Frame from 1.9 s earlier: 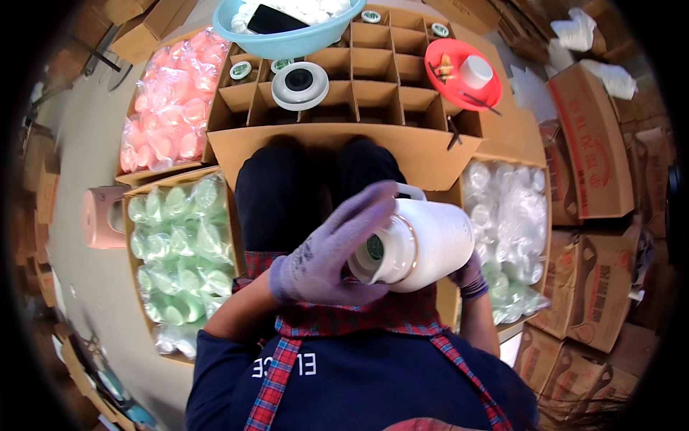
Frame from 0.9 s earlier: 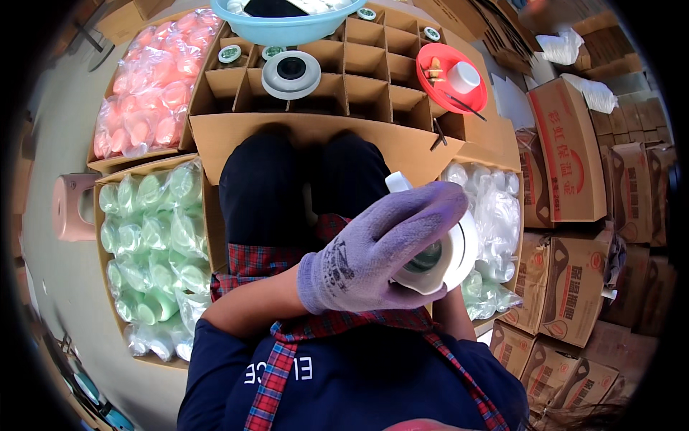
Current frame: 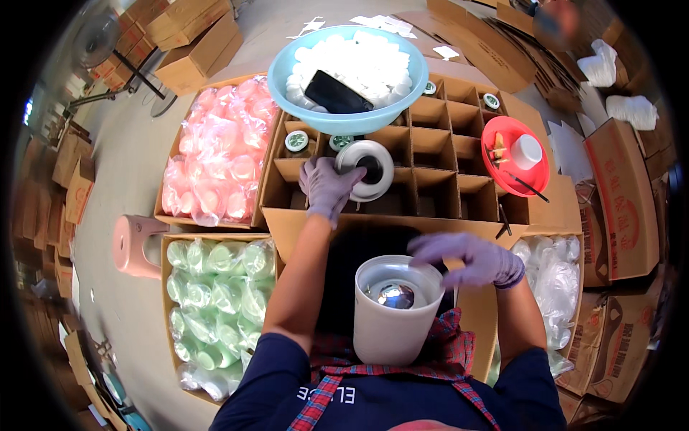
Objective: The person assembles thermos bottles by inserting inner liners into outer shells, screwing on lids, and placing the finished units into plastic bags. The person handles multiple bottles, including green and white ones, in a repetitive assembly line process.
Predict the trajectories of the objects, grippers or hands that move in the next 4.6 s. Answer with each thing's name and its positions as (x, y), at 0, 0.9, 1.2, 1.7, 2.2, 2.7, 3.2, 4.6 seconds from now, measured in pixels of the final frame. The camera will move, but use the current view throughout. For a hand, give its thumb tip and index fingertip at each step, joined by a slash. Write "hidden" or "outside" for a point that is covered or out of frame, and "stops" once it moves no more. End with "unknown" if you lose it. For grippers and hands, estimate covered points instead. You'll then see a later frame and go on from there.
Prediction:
white thermos shell: (395, 312) (397, 321) (398, 324) (389, 317) (394, 316) (393, 316) (390, 322) (386, 351)
white thermos base cap: (365, 170) (411, 276) (412, 277) (408, 275) (407, 273) (404, 272) (407, 275) (424, 359)
left hand: (359, 168)/(338, 164) (377, 304)/(400, 278) (380, 310)/(399, 294) (354, 247)/(355, 225) (356, 255)/(369, 235) (362, 259)/(365, 234) (385, 274)/(401, 243) (415, 308)/(414, 312)
right hand: (433, 282)/(419, 258) (443, 299)/(419, 279) (447, 306)/(425, 290) (439, 390)/(412, 325) (417, 379)/(411, 304) (414, 365)/(415, 293) (423, 338)/(422, 267) (486, 341)/(490, 330)

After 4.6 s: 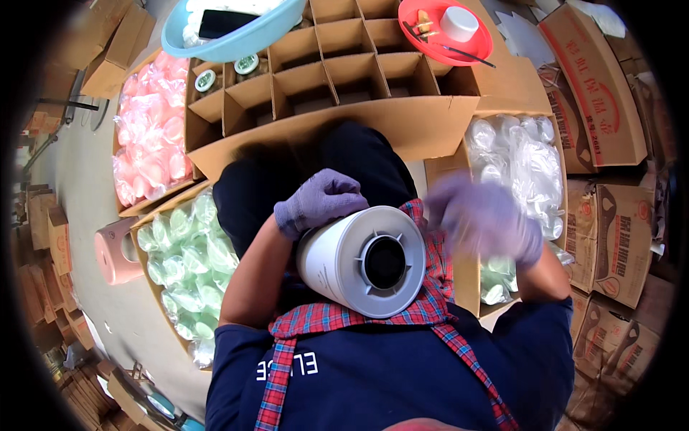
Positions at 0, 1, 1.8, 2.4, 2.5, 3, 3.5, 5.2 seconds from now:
white thermos shell: (347, 262) (367, 265) (328, 196) (317, 172) (319, 172) (330, 178) (331, 222) (341, 243)
white thermos base cap: (382, 262) (402, 265) hidden hidden hidden hidden hidden hidden
black T-shaped wrench: hidden (417, 256) hidden hidden hidden (454, 100) stops
white thermos stopper: hidden hidden hidden outside (283, 74) (337, 117) (308, 154) hidden
white cup lid: (459, 24) (459, 24) (459, 24) (459, 24) (459, 24) (459, 24) (470, 18) (318, 170)
left hand: (359, 204)/(362, 211) (357, 276)/(329, 266) (313, 235)/(295, 226) (293, 211)/(292, 213) (294, 212)/(293, 212) (306, 207)/(300, 210) (325, 283)/(312, 260) (197, 321)/(188, 334)
right hand: (446, 227)/(447, 213) (408, 263)/(422, 259) (441, 83)/(450, 69) (252, 5)/outside (291, 65)/(258, 46) (365, 144)/(347, 82) (463, 26)/(473, 3) (453, 102)/(445, 81)

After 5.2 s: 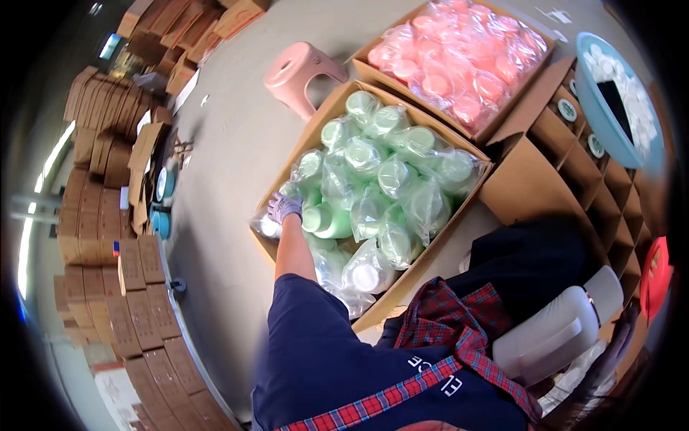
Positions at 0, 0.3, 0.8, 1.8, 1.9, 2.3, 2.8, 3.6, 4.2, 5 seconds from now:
white thermos shell: (547, 336) (547, 336) (547, 336) (547, 336) (547, 336) (540, 335) (458, 289) (331, 244) (346, 247) hidden
white cup lid: (603, 292) (603, 292) (603, 292) (603, 292) (603, 292) (590, 306) hidden hidden hidden hidden
clear plastic bag: (291, 194) (298, 184) (647, 205) (600, 265) (596, 276) (566, 326) (441, 283) (324, 246) (345, 246) hidden
green thermos shell: (333, 222) (333, 222) (333, 222) (333, 222) (333, 222) (333, 222) (333, 222) (333, 222) (317, 218) (277, 217)
green cup lid: (313, 219) (313, 219) (313, 219) (313, 219) (313, 219) (313, 219) (313, 219) (313, 219) (311, 217) (219, 215)
left hand: (295, 203)/(273, 200) (308, 151)/(308, 155) (591, 237)/(624, 164) (569, 250)/(579, 227) (565, 262)/(574, 232) (457, 365)/(480, 355) (413, 294)/(427, 272) (326, 264)/(328, 261) (322, 236)/(324, 235) (283, 193)/(288, 185)

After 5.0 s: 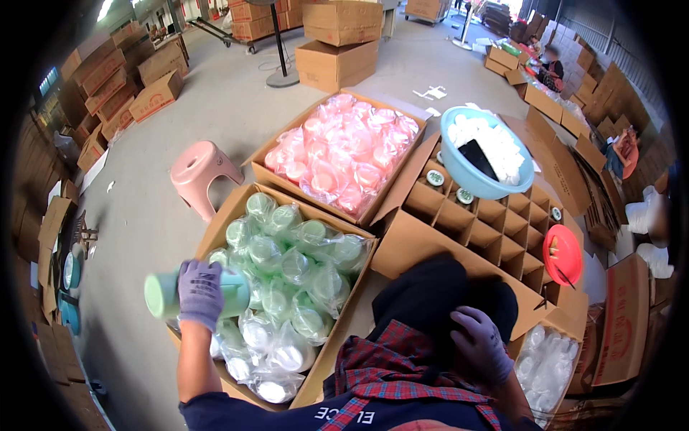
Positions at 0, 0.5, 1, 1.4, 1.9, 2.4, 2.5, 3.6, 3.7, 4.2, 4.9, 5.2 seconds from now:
green thermos shell: (221, 294) (496, 336) (539, 324) (503, 328) (510, 325) (512, 346) (510, 349) (505, 356) (501, 356) (500, 355) (513, 348) (518, 348)
green cup lid: (162, 295) (528, 316) (540, 311) (587, 250) (575, 263) stops
thin metal scraper blade: (564, 277) (564, 277) (564, 277) (564, 277) (557, 282) (494, 378) (489, 388) (478, 367) (479, 367) (483, 371) (489, 376) (482, 374)
left hand: (214, 279)/(217, 273) (470, 381)/(476, 373) (467, 356)/(485, 325) (459, 311)/(474, 303) (463, 312)/(483, 307) (462, 320)/(486, 323) (462, 322)/(485, 325) (463, 329)/(480, 333) (462, 327)/(478, 333) (473, 350)/(482, 361) (497, 344)/(491, 344) (496, 345)/(488, 343)
right hand: (454, 335)/(456, 314) (496, 332)/(514, 291) (523, 338)/(528, 296) (572, 253)/(589, 245) (568, 274)/(567, 274) (521, 383)/(519, 370) (517, 385)/(513, 378) (512, 376)/(514, 371) (514, 375)/(517, 368) (503, 377)/(506, 351) (514, 377)/(510, 369) (511, 370)/(512, 372)

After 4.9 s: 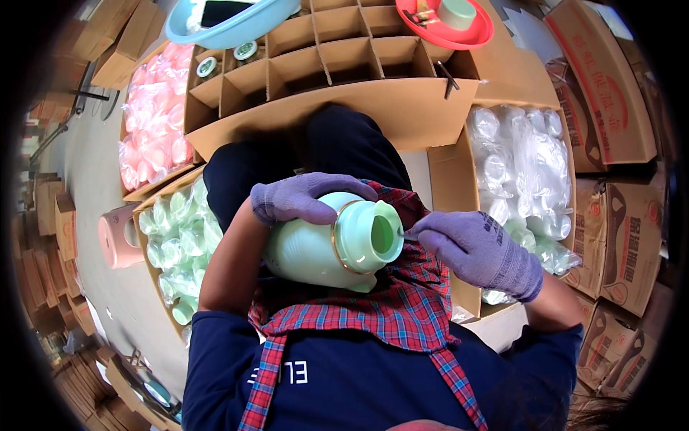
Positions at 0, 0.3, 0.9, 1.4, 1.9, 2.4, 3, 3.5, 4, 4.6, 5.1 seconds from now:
green thermos shell: (328, 242) (333, 240) (334, 240) (337, 240) (333, 240) (333, 240) (340, 227) (345, 230) (342, 230) (342, 248) (335, 260)
thin metal scraper blade: (407, 235) (398, 234) (393, 214) (397, 225) (488, 162) (401, 227) (414, 196) (410, 202) (393, 195) (429, 215) (421, 207)
left hand: (333, 224)/(374, 195) (337, 222)/(371, 196) (339, 219)/(372, 199) (341, 219)/(373, 200) (334, 215)/(368, 197) (329, 220)/(368, 197) (343, 251)/(349, 175) (352, 231)/(360, 177) (358, 228)/(365, 181) (335, 271)/(353, 200) (328, 299)/(326, 224)
right hand: (426, 241)/(414, 227) (411, 234)/(422, 228) (416, 212)/(422, 202) (412, 224)/(426, 215) (407, 213)/(404, 199) (415, 230)/(415, 202) (401, 206)/(407, 199) (415, 210)/(427, 201) (420, 198)/(417, 187) (420, 245)/(412, 209) (409, 261)/(393, 231)

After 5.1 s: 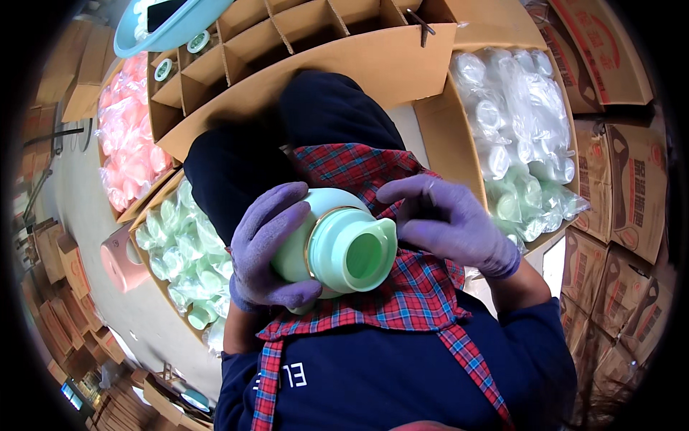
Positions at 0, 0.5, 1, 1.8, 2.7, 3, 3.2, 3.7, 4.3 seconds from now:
green thermos shell: (326, 244) (290, 169) (309, 149) (312, 157) (291, 167) (278, 172) (268, 155) (277, 168) (277, 153)
thin metal scraper blade: (413, 165) (396, 146) (433, 150) (448, 153) outside stops
green thermos base cap: hidden hidden hidden hidden (271, 118) (268, 125) (257, 107) (257, 110) (213, 50)
left hand: (326, 289)/(306, 206) (241, 114)/(234, 97) (241, 109)/(250, 104) (236, 110)/(244, 103) (248, 151)/(246, 114) (211, 147)/(246, 116) (209, 162)/(226, 112) (251, 149)/(238, 85) (212, 64)/(206, 46)
right hand: (407, 231)/(385, 200) (369, 146)/(327, 118) (367, 169)/(301, 117) (371, 175)/(314, 132) outside (296, 153)/(288, 100) (330, 147)/(313, 74) (307, 84)/(282, 71) (223, 47)/(228, 20)

